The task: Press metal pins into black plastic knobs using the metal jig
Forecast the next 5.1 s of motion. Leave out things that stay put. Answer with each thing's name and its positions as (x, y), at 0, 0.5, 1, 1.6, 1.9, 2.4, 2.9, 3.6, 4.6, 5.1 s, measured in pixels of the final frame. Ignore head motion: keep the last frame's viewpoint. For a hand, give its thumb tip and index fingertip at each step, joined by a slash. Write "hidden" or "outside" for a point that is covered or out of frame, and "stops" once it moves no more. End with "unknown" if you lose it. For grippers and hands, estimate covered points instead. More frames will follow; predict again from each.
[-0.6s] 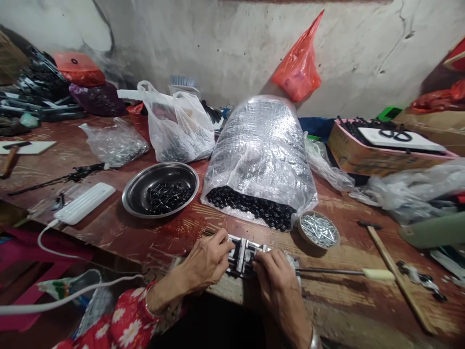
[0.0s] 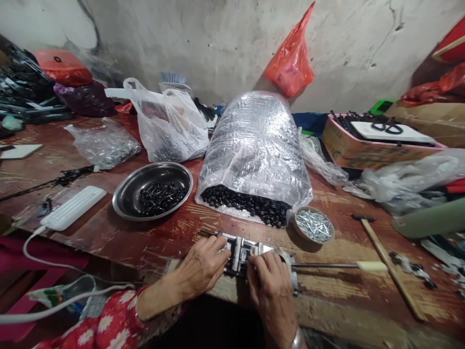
left hand: (221, 261)/(227, 260) (222, 255)/(231, 254) (239, 209)/(239, 208) (228, 221)/(234, 217) (222, 239)/(232, 238) (224, 244)/(234, 242) (225, 243)/(231, 243) (224, 242)/(230, 239) stops
right hand: (254, 263)/(249, 268) (252, 265)/(251, 270) (257, 214)/(256, 215) (260, 226)/(260, 227) (260, 242)/(259, 243) (251, 248)/(251, 252) (252, 248)/(250, 250) (309, 222)/(304, 218) (313, 223)/(311, 224) (248, 243)/(243, 244)

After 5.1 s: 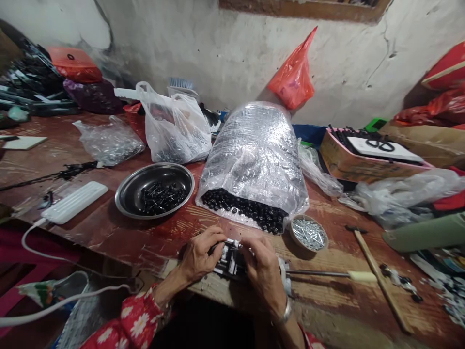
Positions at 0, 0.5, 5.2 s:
left hand: (220, 243)/(228, 241) (220, 244)/(228, 241) (163, 196)/(160, 195)

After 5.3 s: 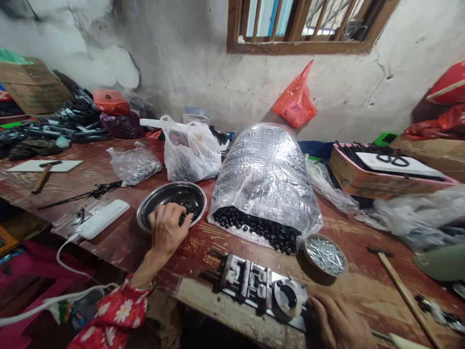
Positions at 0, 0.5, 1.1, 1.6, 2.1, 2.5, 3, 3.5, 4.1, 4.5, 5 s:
metal jig lever with cream handle: (372, 334) (355, 300) stops
left hand: (191, 215)/(187, 215) (242, 230)/(244, 231) (244, 233)/(245, 232) (235, 241)/(241, 238) (230, 275)/(240, 273) (230, 280)/(236, 280) (231, 281)/(235, 281) (231, 278)/(239, 276) (231, 278)/(236, 279) (240, 265)/(242, 263) (254, 243)/(255, 243)
right hand: (311, 301)/(309, 293) (287, 262)/(285, 263) (257, 231)/(255, 231) (259, 239)/(257, 241) (261, 269)/(263, 272) (258, 282)/(259, 291) (260, 282)/(260, 290) (261, 285)/(259, 291) (262, 288)/(261, 297) (265, 276)/(264, 280) (260, 254)/(259, 255)

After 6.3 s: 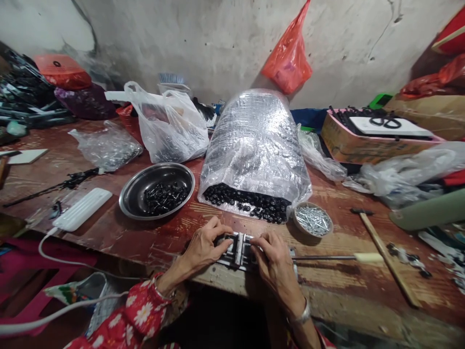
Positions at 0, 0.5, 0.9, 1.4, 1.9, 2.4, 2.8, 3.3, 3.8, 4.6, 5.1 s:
right hand: (255, 246)/(251, 245) (256, 244)/(252, 245) (258, 244)/(251, 246) (255, 244)/(250, 243) (309, 225)/(306, 224) (312, 220)/(307, 221) (317, 222)/(311, 221) (315, 220)/(312, 224) (323, 218)/(319, 219) (308, 215)/(305, 219) (299, 224)/(296, 228)

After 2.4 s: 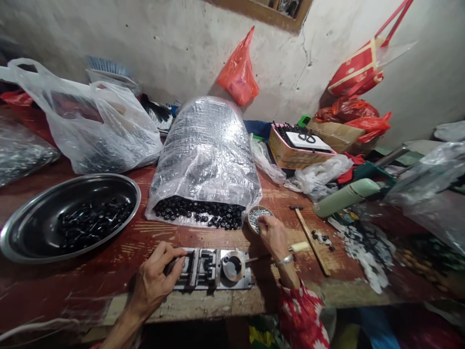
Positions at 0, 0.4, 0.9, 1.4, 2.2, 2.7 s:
right hand: (261, 222)/(257, 223) (265, 223)/(261, 223) (263, 221)/(262, 225) (269, 219)/(266, 220) (258, 218)/(256, 221) (250, 229)/(248, 233)

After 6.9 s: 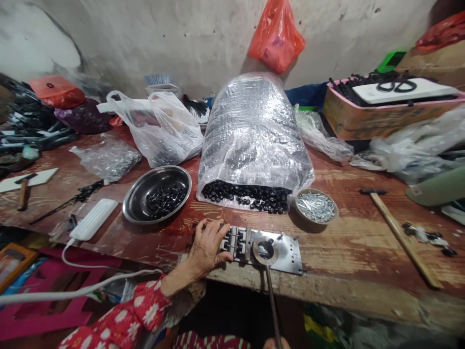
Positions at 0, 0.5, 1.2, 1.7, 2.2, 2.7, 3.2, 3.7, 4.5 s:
metal jig lever with cream handle: hidden hidden (331, 275) (328, 272) (343, 244) stops
bunch of black knobs with pins: (230, 242) (230, 242) (224, 246) (163, 198) hidden hidden hidden hidden hidden
left hand: (233, 259)/(229, 226) (224, 250)/(233, 241) (227, 247)/(231, 247) (171, 195)/(170, 193) (238, 205)/(243, 203) (231, 210)/(233, 208) (223, 235)/(229, 233) (224, 246)/(228, 241) (225, 248)/(229, 245)

